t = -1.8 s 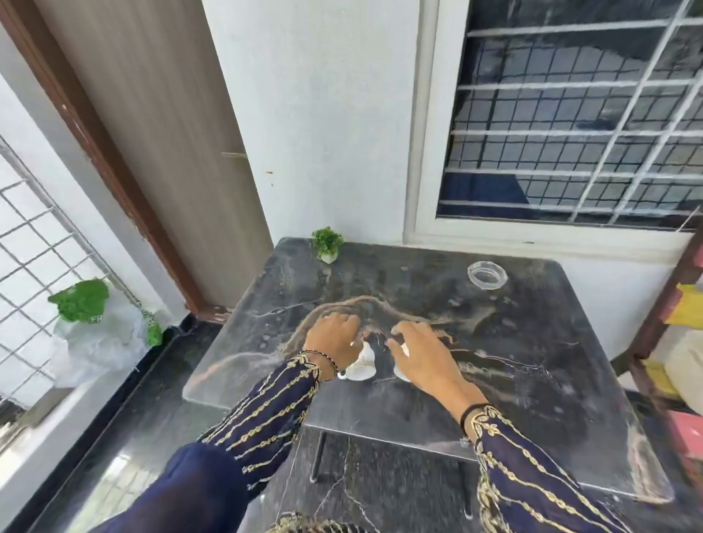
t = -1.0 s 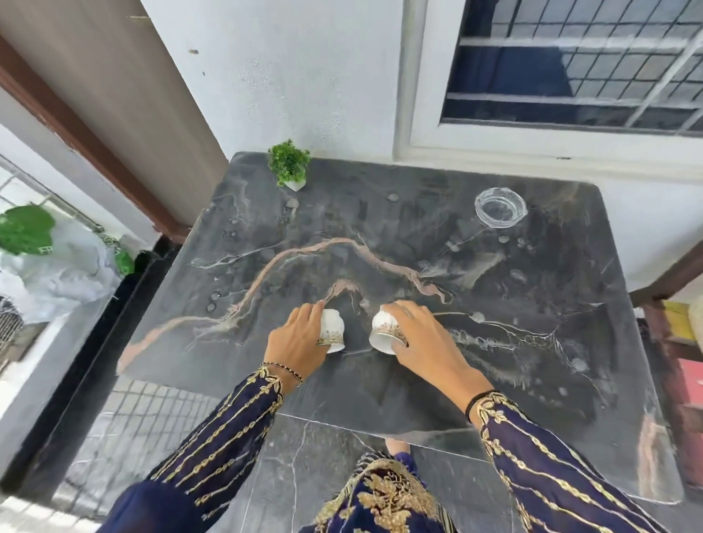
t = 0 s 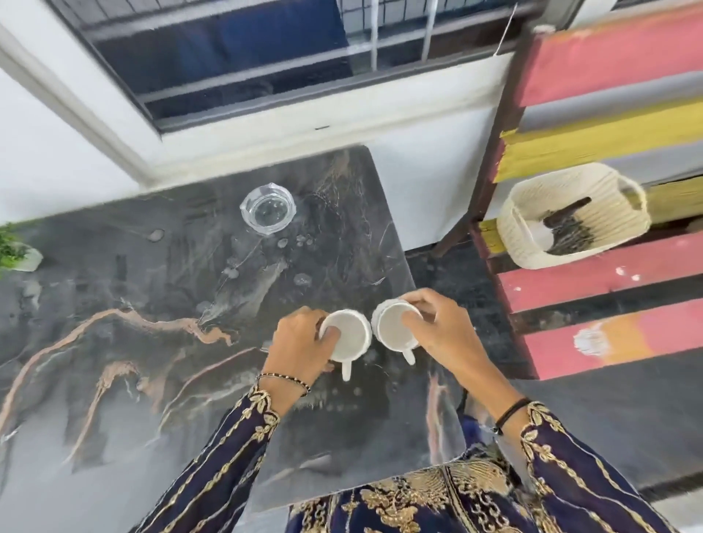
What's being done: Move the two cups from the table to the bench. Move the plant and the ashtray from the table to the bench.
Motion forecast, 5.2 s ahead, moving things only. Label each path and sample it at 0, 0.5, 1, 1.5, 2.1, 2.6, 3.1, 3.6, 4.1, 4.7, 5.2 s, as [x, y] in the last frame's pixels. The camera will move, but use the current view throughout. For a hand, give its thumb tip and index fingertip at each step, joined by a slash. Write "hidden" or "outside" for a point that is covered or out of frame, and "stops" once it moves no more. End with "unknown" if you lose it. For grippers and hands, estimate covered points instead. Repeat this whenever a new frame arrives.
white cup: [345, 336] [545, 325] [570, 347] stops
white cup: [397, 325] [585, 318] [619, 340] [613, 341] stops
small green potted plant: [13, 249] [13, 249] [13, 249] [13, 249] [13, 249] [13, 249] [13, 249] [13, 249] [9, 248] [103, 210] [353, 188]
clear glass ashtray: [268, 209] [268, 209] [268, 209] [268, 209] [268, 209] [268, 209] [268, 209] [268, 209] [260, 196] [279, 215] [421, 220]
left hand: [330, 327]/[332, 321] [533, 318]/[530, 311] [563, 338]/[553, 330] [558, 340]/[547, 332] [573, 298]/[550, 284] [432, 243]/[412, 235] [140, 270]/[134, 266] outside outside [66, 206]/[62, 193] [341, 181]/[345, 161]
right hand: [406, 314]/[397, 304] [588, 310]/[583, 304] [630, 337]/[623, 332] [624, 339]/[619, 330] [603, 290]/[604, 276] [439, 236]/[436, 227] [172, 260]/[171, 253] [116, 250]/[116, 249] [230, 208]/[236, 225] [293, 209]/[297, 217] [443, 214]/[448, 219]

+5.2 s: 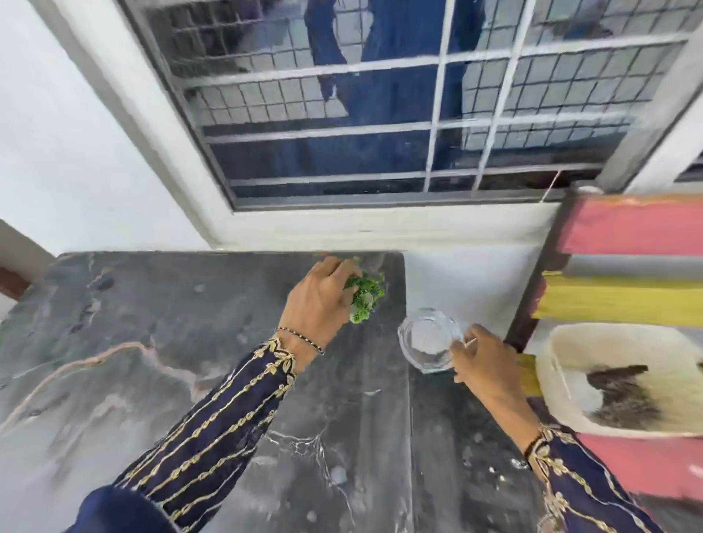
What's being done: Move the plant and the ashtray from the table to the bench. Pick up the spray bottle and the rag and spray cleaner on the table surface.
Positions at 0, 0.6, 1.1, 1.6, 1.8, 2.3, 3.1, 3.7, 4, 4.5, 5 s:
small green potted plant: [364, 295] [701, 456] outside outside outside outside stops
clear glass ashtray: [431, 340] outside outside outside outside outside outside outside outside outside hidden
white spray bottle with black trigger: [591, 389] [591, 389] [591, 389] [591, 389] [591, 389] [591, 389] [591, 389] [610, 375] [650, 393] [674, 386] [700, 382]
checkered rag: [627, 404] [627, 404] [627, 404] [627, 404] [627, 404] [627, 404] [627, 404] [627, 404] [627, 404] [615, 400] [614, 378]
left hand: [348, 288]/[356, 271] outside outside outside outside outside [632, 391]/[622, 362] [640, 366]/[619, 372] [668, 343]/[652, 361] [617, 396]/[586, 383] [596, 353]/[586, 363]
right hand: [454, 340]/[458, 348] outside outside outside outside outside [650, 420]/[648, 411] [604, 377]/[627, 360] [666, 356]/[675, 363] [688, 348]/[693, 350] outside

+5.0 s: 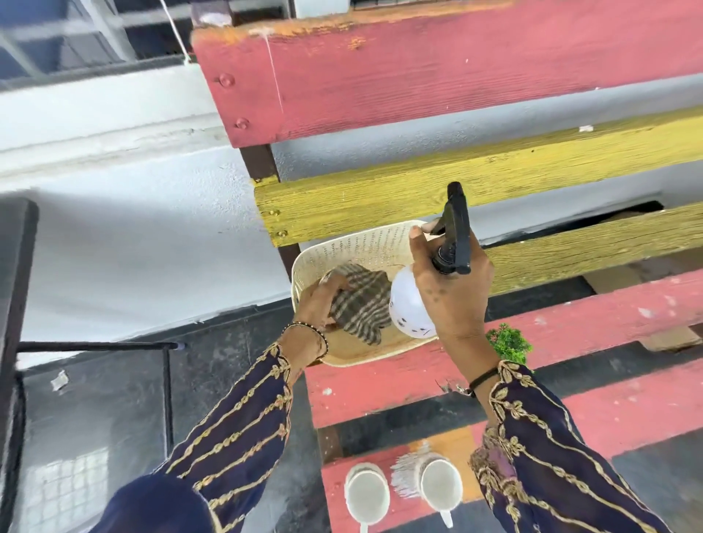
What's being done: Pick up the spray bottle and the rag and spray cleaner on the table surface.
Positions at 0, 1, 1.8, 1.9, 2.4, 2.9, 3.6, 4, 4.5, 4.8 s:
white spray bottle with black trigger: [426, 286] hidden outside outside outside outside hidden outside outside outside

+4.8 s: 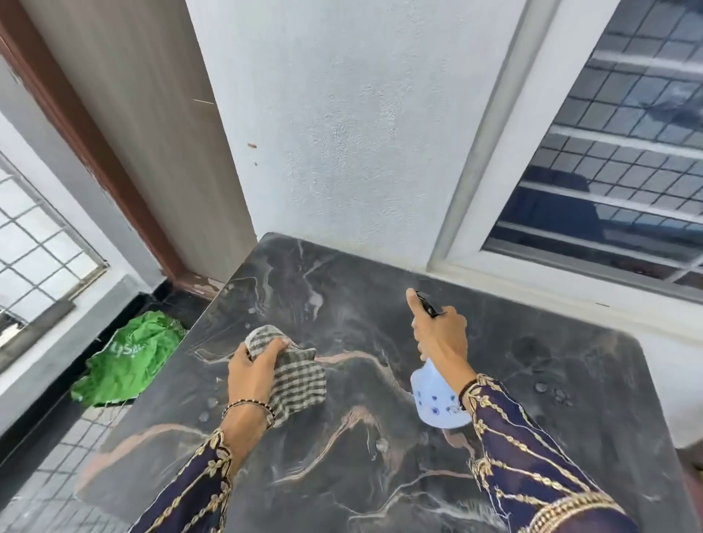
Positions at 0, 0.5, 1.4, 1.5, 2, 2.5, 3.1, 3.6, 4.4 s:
white spray bottle with black trigger: [438, 380] [527, 442] outside outside outside outside outside outside outside
checkered rag: [291, 375] [328, 388] [326, 513] [316, 528] outside outside outside [326, 513] outside
left hand: [287, 339]/[280, 337] [325, 350]/[318, 348] [322, 471]/[312, 451] [314, 483]/[305, 466] [217, 532]/[211, 524] outside/[97, 531] [143, 509]/[148, 485] [326, 472]/[318, 454] [616, 508]/[590, 495]
right hand: [409, 288]/[416, 328] [516, 336]/[514, 377] outside outside outside outside outside [532, 507]/outside outside

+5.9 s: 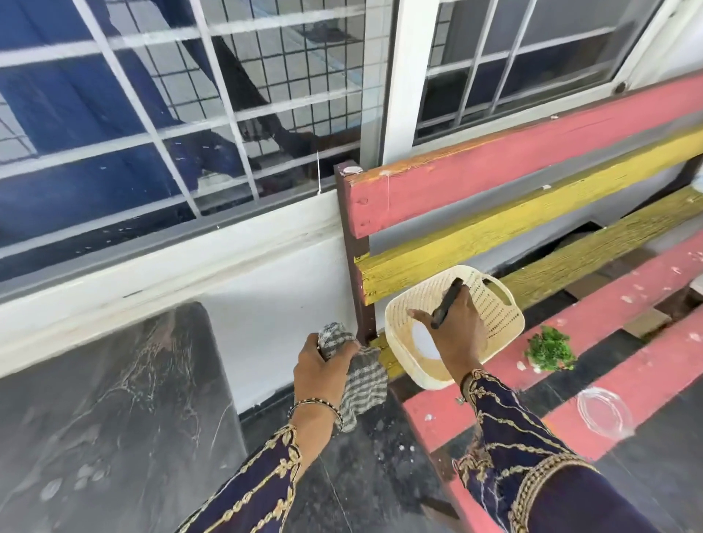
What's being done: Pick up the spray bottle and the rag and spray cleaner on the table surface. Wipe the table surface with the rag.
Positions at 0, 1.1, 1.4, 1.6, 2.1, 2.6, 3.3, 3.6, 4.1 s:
white spray bottle with black trigger: [434, 330] [440, 334] [439, 345] [439, 345] [439, 345] hidden hidden hidden hidden
checkered rag: [356, 376] [375, 391] [334, 418] [253, 484] hidden hidden hidden hidden hidden
left hand: [356, 339]/[337, 338] [371, 354]/[355, 357] [333, 377]/[311, 378] [246, 434]/[220, 416] unknown
right hand: [408, 311]/[455, 295] [416, 343]/[432, 342] [357, 377]/[349, 369] [246, 464]/[257, 414] unknown

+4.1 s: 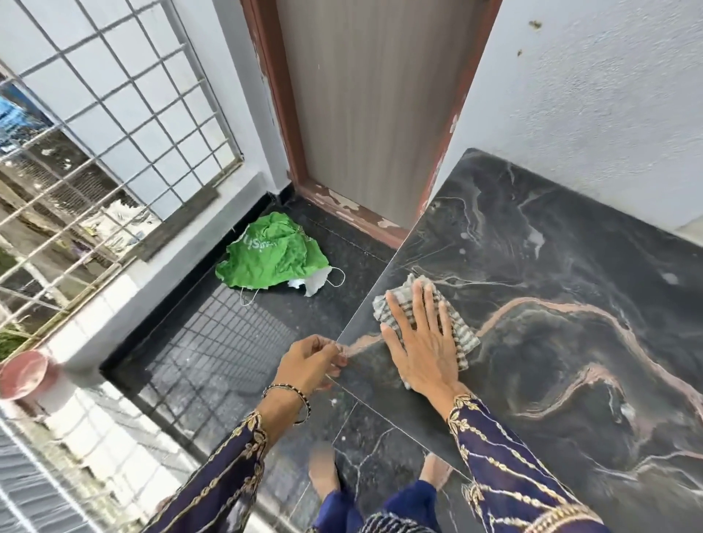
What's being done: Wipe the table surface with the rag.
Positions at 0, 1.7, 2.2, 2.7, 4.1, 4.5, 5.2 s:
checkered rag: [426, 327] [457, 227] [490, 171] [538, 188] [472, 447] [485, 401] [571, 223]
left hand: [336, 345]/[340, 352] [453, 285]/[437, 241] [433, 259]/[432, 220] [439, 257]/[433, 221] [414, 377]/[425, 360] [493, 349]/[489, 330] [527, 309]/[510, 229]
right hand: [389, 326]/[397, 293] [421, 232]/[415, 209] [453, 167]/[453, 150] [501, 188]/[500, 166] [427, 473]/[412, 430] [463, 428]/[454, 384] [537, 224]/[529, 202]

